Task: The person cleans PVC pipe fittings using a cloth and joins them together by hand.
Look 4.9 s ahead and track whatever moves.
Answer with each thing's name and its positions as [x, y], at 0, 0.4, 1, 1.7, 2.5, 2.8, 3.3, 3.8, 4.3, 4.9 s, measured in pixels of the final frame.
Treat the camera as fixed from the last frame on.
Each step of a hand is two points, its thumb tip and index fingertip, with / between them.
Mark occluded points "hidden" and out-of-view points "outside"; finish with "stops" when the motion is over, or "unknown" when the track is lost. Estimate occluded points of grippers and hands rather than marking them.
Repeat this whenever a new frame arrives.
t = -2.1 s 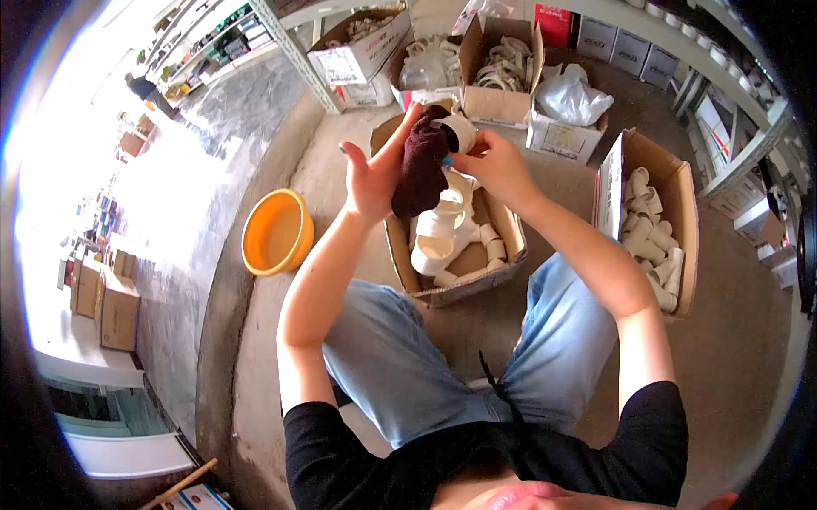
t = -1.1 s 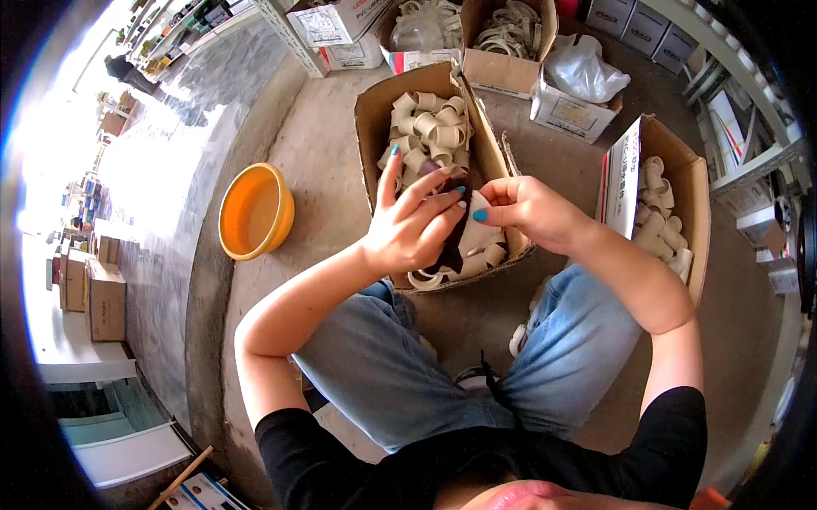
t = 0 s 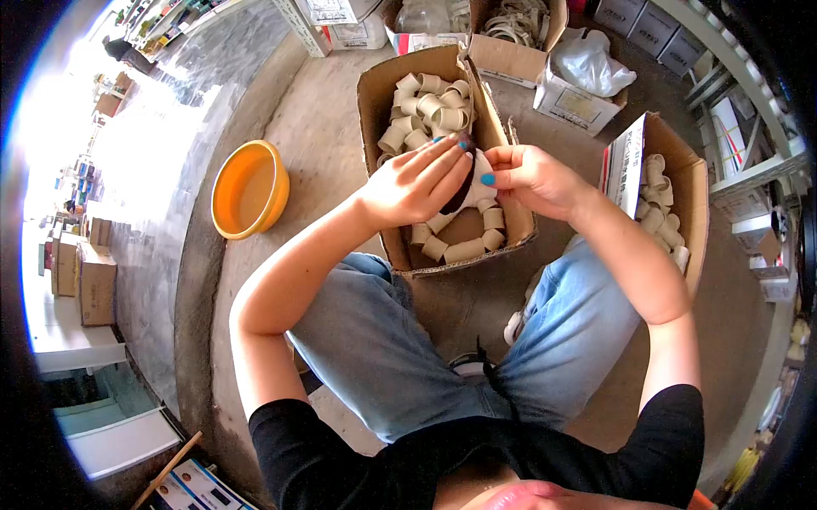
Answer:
dark maroon cloth: [461, 176] [434, 183] [453, 184] [413, 204] [426, 205] [425, 194] [440, 169] [436, 182] [438, 187] [460, 182]
bunch of white PVC pipe fittings: [479, 185] [468, 182] [476, 184] [452, 173] [461, 182] [461, 170] [471, 178] [469, 175] [470, 177] [482, 193]
left hand: [443, 180]/[465, 156] [444, 166]/[458, 139] [430, 186]/[460, 152] [441, 155]/[450, 133] [447, 172]/[461, 149] [438, 160]/[453, 134] [432, 169]/[456, 142] [439, 164]/[457, 140] [447, 171]/[464, 142] [439, 197]/[472, 163]
right hand: [487, 175]/[472, 169] [486, 194]/[481, 171] [483, 170]/[468, 166] [478, 184]/[481, 164] [482, 197]/[487, 178] [478, 175]/[477, 164] [480, 173]/[474, 168] [481, 159]/[473, 163] [488, 189]/[491, 177] [483, 177]/[474, 175]

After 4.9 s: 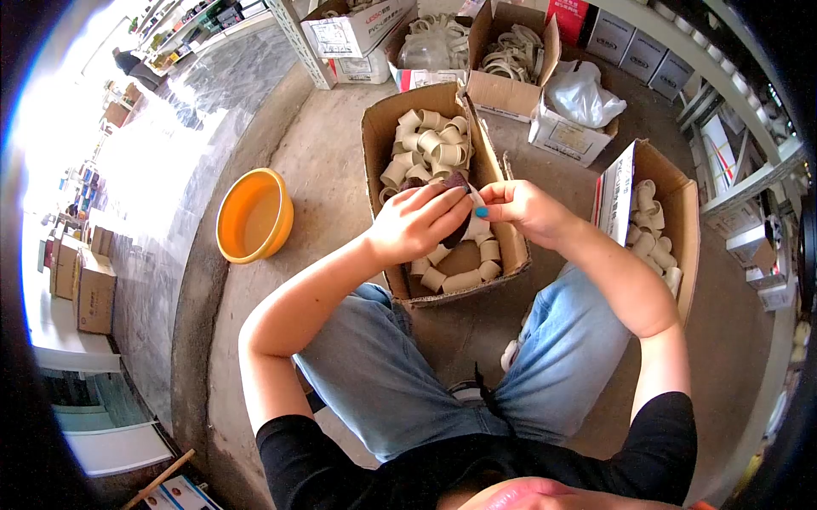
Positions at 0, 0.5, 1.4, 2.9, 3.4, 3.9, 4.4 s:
dark maroon cloth: [457, 214] [435, 228] [408, 181] [434, 207] [423, 200] [425, 207] [430, 185]
bunch of white PVC pipe fittings: [477, 223] [464, 211] [491, 189] [471, 194] [458, 187] [464, 200] [475, 189]
left hand: [439, 228]/[468, 196] [450, 203]/[459, 178] [403, 171]/[383, 145] [442, 207]/[462, 167] [439, 182]/[442, 165] [439, 193]/[449, 179] [437, 195]/[444, 162]
right hand: [478, 209]/[470, 208] [486, 213]/[484, 203] [522, 151]/[511, 150] [490, 179]/[477, 174] [494, 181]/[480, 157] [478, 218]/[476, 153] [480, 202]/[486, 153]

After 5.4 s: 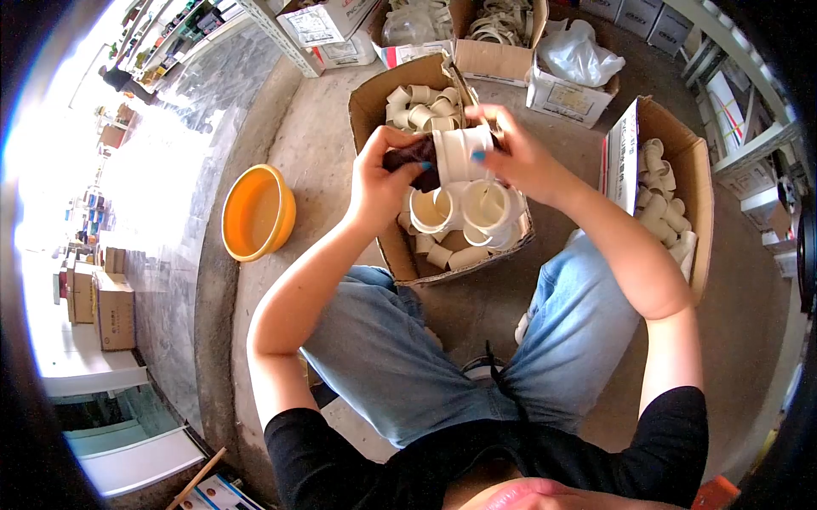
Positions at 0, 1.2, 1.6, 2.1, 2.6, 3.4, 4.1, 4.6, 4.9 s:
dark maroon cloth: [414, 161] [401, 151] [407, 156] [425, 187] [401, 156] [408, 183] [470, 161] [460, 189] [468, 175]
bunch of white PVC pipe fittings: [462, 166] [452, 151] [454, 157] [468, 180] [442, 166] [452, 176] [442, 181] [435, 198] [431, 192]
left hand: [421, 166]/[412, 145] [414, 159]/[403, 141] [421, 168]/[404, 155] [428, 196]/[431, 194] [410, 177]/[413, 134] [417, 189]/[415, 156] [438, 201]/[430, 148] [428, 226]/[438, 188] [424, 213]/[423, 154]
right hand: [466, 158]/[468, 124] [467, 160]/[467, 103] [475, 160]/[477, 121] [474, 138]/[470, 174] [456, 184]/[479, 134] [463, 142]/[467, 171] [465, 168]/[469, 170] [489, 192]/[468, 185] [486, 145]/[476, 159]

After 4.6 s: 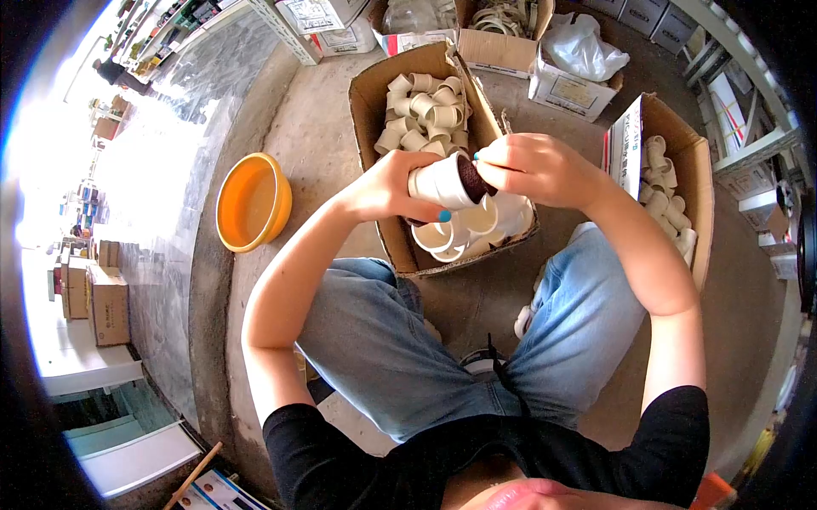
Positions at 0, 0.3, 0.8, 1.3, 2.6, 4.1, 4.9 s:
dark maroon cloth: [474, 180] [480, 166] [499, 179] [486, 195] [483, 180] [469, 150] [526, 103]
bunch of white PVC pipe fittings: [446, 189] [443, 182] [462, 189] [453, 204] [447, 196] [423, 167] [417, 187]
left hand: [439, 218]/[449, 178] [434, 204]/[435, 142] [432, 213]/[459, 157] [452, 228]/[452, 195] [441, 220]/[443, 163] [425, 191]/[408, 143] [390, 207]/[413, 152]
right hand: [504, 184]/[483, 176] [500, 135]/[488, 149] [492, 207]/[485, 200] [501, 190]/[484, 173] [492, 189]/[477, 170] [512, 119]/[486, 126] [549, 101]/[539, 77]

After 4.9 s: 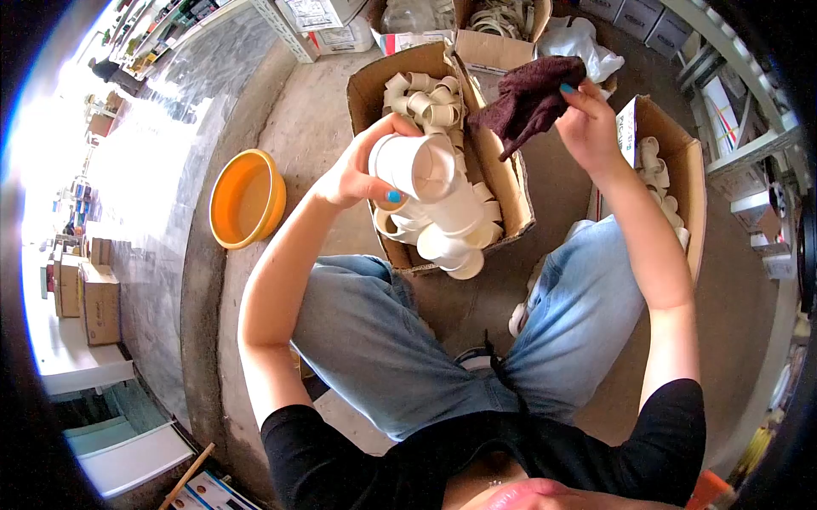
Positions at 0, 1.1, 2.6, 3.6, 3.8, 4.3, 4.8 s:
dark maroon cloth: [527, 99] [482, 148] [505, 198] [460, 137] [476, 138] [483, 151] [484, 176]
bunch of white PVC pipe fittings: [421, 176] [434, 163] [454, 164] [450, 177] [447, 174] [463, 181] [451, 168]
left hand: [395, 195]/[417, 142] [436, 182]/[429, 141] [427, 183]/[451, 136] [469, 193]/[444, 158] [463, 163]/[443, 152] [481, 205]/[456, 148] [457, 188]/[425, 129]
right hand: [549, 97]/[541, 74] [464, 176]/[453, 143] [475, 167]/[461, 164] [478, 138]/[464, 125] [480, 156]/[472, 125] [494, 142]/[484, 136] [461, 213]/[477, 131]

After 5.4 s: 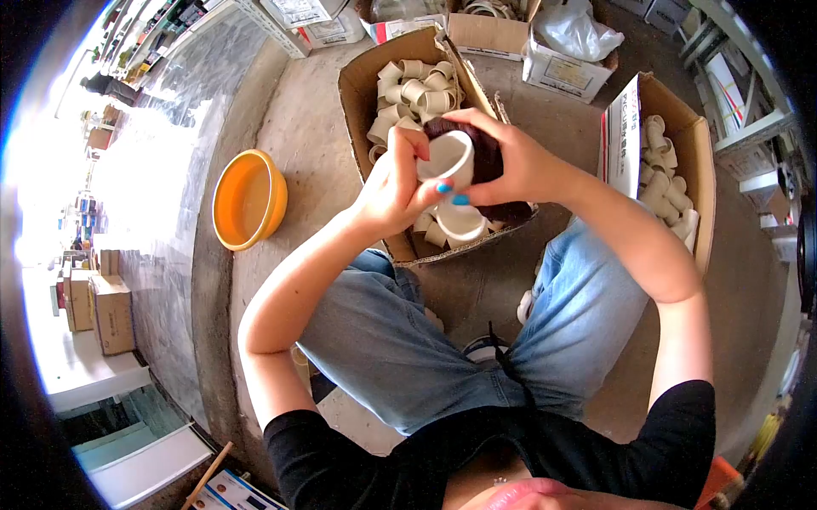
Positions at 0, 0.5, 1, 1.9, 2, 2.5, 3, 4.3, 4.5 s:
dark maroon cloth: [484, 159] [502, 170] [490, 131] [491, 153] [495, 145] [515, 129] [503, 139] [491, 211] [520, 146]
bunch of white PVC pipe fittings: [448, 168] [456, 143] [445, 145] [456, 161] [461, 158] [476, 153] [473, 177] [444, 131] [424, 120]
left hand: [452, 190]/[420, 149] [457, 182]/[440, 105] [448, 162]/[424, 117] [465, 176]/[448, 131] [457, 160]/[440, 119] [433, 131]/[446, 146] [443, 143]/[465, 150] [452, 161]/[406, 106] [436, 146]/[386, 97]
right hand: [459, 204]/[439, 121] [477, 124]/[456, 116] [471, 121]/[471, 102] [457, 118]/[465, 112] [468, 99]/[472, 103] [505, 71]/[487, 92] [479, 104]/[477, 114] [476, 222]/[477, 199] [516, 127]/[515, 108]

